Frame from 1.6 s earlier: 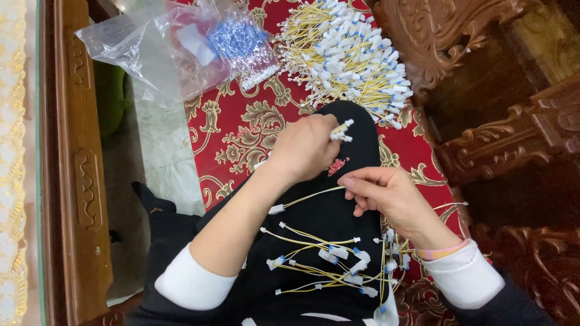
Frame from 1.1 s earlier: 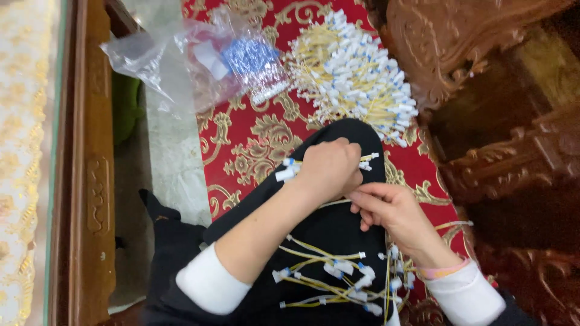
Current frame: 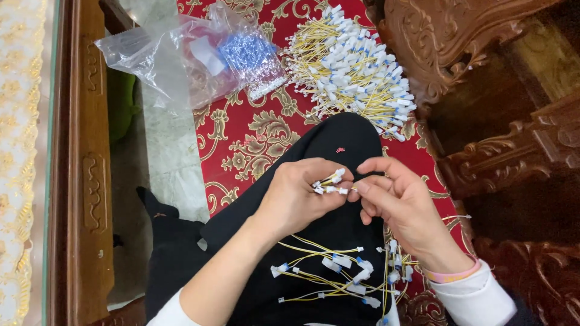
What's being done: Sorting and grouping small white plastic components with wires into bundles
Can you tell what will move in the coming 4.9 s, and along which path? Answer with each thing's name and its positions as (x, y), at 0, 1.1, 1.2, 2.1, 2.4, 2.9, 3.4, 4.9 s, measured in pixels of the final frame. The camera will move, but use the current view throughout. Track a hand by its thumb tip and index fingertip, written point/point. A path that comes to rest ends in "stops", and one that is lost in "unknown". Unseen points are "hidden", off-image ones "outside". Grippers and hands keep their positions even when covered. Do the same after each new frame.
bundle of yellow wires with white connectors: (326, 184) (325, 195) (316, 184) (325, 167) (340, 166) (342, 167) (342, 165) (330, 186)
yellow wire with white connectors: (317, 254) (317, 254) (317, 254) (317, 252) (320, 236) (330, 223) (326, 213) (337, 201)
left hand: (345, 194)/(348, 176) (337, 195)/(351, 189) (336, 200)/(347, 189) (326, 174)/(326, 168) (328, 172)/(338, 161) (328, 172)/(334, 159) (330, 169)/(335, 155) (341, 190)/(351, 179)
right hand: (364, 184)/(359, 168) (360, 183)/(349, 188) (357, 185)/(348, 190) (362, 249)/(363, 248) (357, 224)/(350, 224) (360, 194)/(355, 194) (361, 181)/(352, 181) (360, 180)/(350, 179)

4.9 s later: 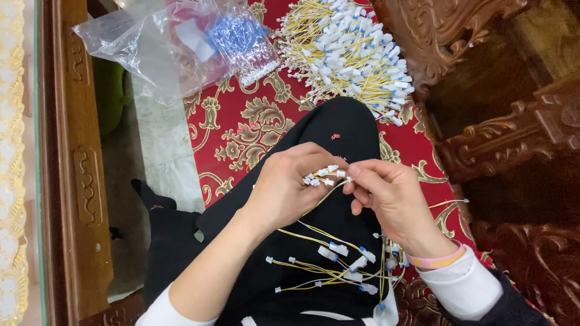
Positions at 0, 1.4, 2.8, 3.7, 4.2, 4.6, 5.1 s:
bundle of yellow wires with white connectors: (322, 177) (326, 191) (307, 171) (306, 149) (327, 127) (339, 148) (322, 140)
yellow wire with white connectors: (330, 192) (341, 180) hidden hidden hidden hidden hidden
yellow wire with white connectors: (330, 235) (330, 235) (330, 235) (302, 231) (341, 238) (299, 266) (307, 204)
left hand: (333, 180)/(343, 169) (322, 190)/(340, 172) (322, 184)/(322, 188) (310, 161)/(307, 158) (329, 141)/(325, 135) (329, 155)/(330, 149) (329, 155)/(320, 149)
right hand: (353, 169)/(344, 168) (349, 176)/(340, 174) (349, 201)/(341, 201) (299, 230)/(294, 224) (332, 250)/(323, 244) (333, 284)/(324, 279) (337, 171)/(328, 170)

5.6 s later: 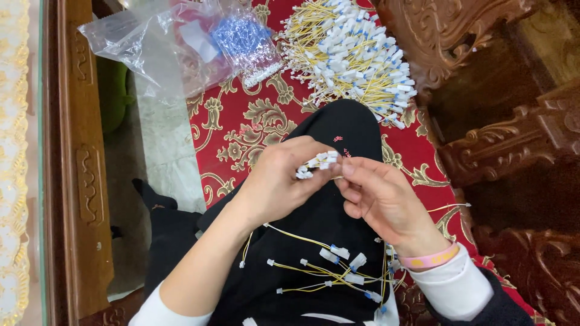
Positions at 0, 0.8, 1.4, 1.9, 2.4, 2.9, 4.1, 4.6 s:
bundle of yellow wires with white connectors: (315, 165) (309, 176) (309, 181) (300, 179) (299, 179) (244, 218) (347, 146) (333, 149)
yellow wire with white connectors: (248, 243) (248, 243) (248, 243) (248, 243) (248, 243) (243, 244) (298, 210) (311, 191)
left hand: (329, 173)/(338, 159) (328, 179)/(336, 167) (314, 187)/(327, 173) (319, 190)/(324, 182) (300, 189)/(308, 188) (252, 235)/(245, 237) (340, 153)/(343, 146) (332, 160)/(332, 151)
right hand: (346, 167)/(335, 168) (340, 172)/(330, 173) (337, 176)/(329, 175) (338, 177)/(328, 178) (331, 183)/(325, 177) (324, 188)/(316, 183) (324, 207)/(317, 203) (346, 174)/(341, 173)

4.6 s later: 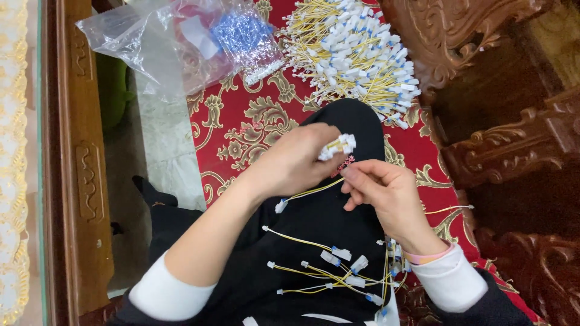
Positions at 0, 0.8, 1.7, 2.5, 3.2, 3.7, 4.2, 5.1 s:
bundle of yellow wires with white connectors: (335, 148) (315, 172) (309, 166) (212, 142) (301, 186) (346, 168) (327, 159) (309, 181)
yellow wire with white connectors: (313, 191) (346, 170) (339, 177) hidden hidden hidden hidden hidden
yellow wire with white connectors: (303, 241) (303, 241) (303, 241) (289, 224) (299, 227) (294, 223) (317, 196) (336, 185)
left hand: (335, 160)/(335, 150) (330, 176)/(338, 163) (334, 183)/(339, 177) (241, 133)/(250, 140) (315, 202)/(310, 205) (338, 173)/(343, 168) (332, 171)/(333, 162) (324, 184)/(335, 173)
right hand: (348, 173)/(343, 172) (358, 164)/(346, 162) (349, 168)/(338, 174) (305, 223)/(307, 224) (330, 189)/(324, 176) (312, 228)/(308, 229) (333, 195)/(327, 192) (348, 176)/(337, 172)

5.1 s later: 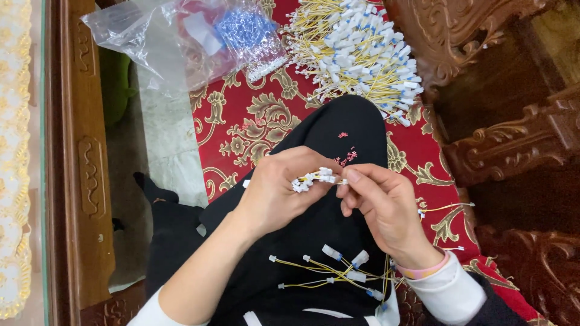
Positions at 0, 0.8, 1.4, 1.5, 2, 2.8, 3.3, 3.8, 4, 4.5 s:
bundle of yellow wires with white connectors: (313, 178) (313, 191) (311, 197) (311, 201) (309, 201) (294, 181) (281, 150) (357, 147) (357, 147) (332, 176)
yellow wire with white connectors: (319, 271) (319, 271) (319, 271) (319, 271) (319, 271) (319, 271) (335, 255) (351, 240) (373, 199) (352, 165)
left hand: (327, 182)/(339, 170) (316, 197)/(329, 178) (314, 199)/(331, 182) (313, 201)/(332, 186) (316, 199)/(335, 188) (301, 189)/(307, 192) (297, 157)/(297, 160) (343, 151)/(352, 144) (345, 153)/(352, 137) (334, 182)/(355, 157)
right hand: (351, 174)/(340, 170) (339, 178)/(330, 185) (337, 184)/(329, 182) (337, 184)/(327, 181) (340, 183)/(330, 182) (333, 211)/(328, 205) (283, 262)/(279, 257) (349, 229)/(342, 219) (399, 185)/(395, 173) (366, 164)/(356, 161)

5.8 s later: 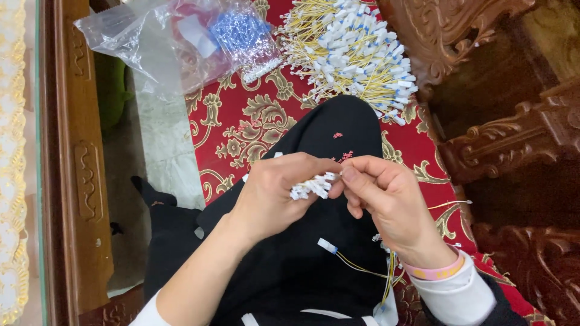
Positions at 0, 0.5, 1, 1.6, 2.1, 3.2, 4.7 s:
bundle of yellow wires with white connectors: (312, 187) (312, 168) (305, 202) (247, 199) (269, 202) (337, 146) (321, 202)
yellow wire with white connectors: (341, 174) (330, 181) hidden hidden hidden hidden hidden
yellow wire with white connectors: (353, 265) (353, 265) (353, 265) (311, 204) (319, 216) (314, 199) (339, 186)
left hand: (319, 189)/(336, 169) (329, 194)/(337, 173) (312, 217)/(320, 213) (269, 218)/(274, 206) (287, 217)/(285, 209) (340, 165)/(331, 157) (316, 205)/(335, 180)
right hand: (349, 174)/(335, 178) (339, 187)/(330, 186) (379, 274)/(384, 261) (375, 232)/(359, 219) (366, 215)/(356, 211) (352, 178)/(342, 177) (348, 188)/(337, 190)

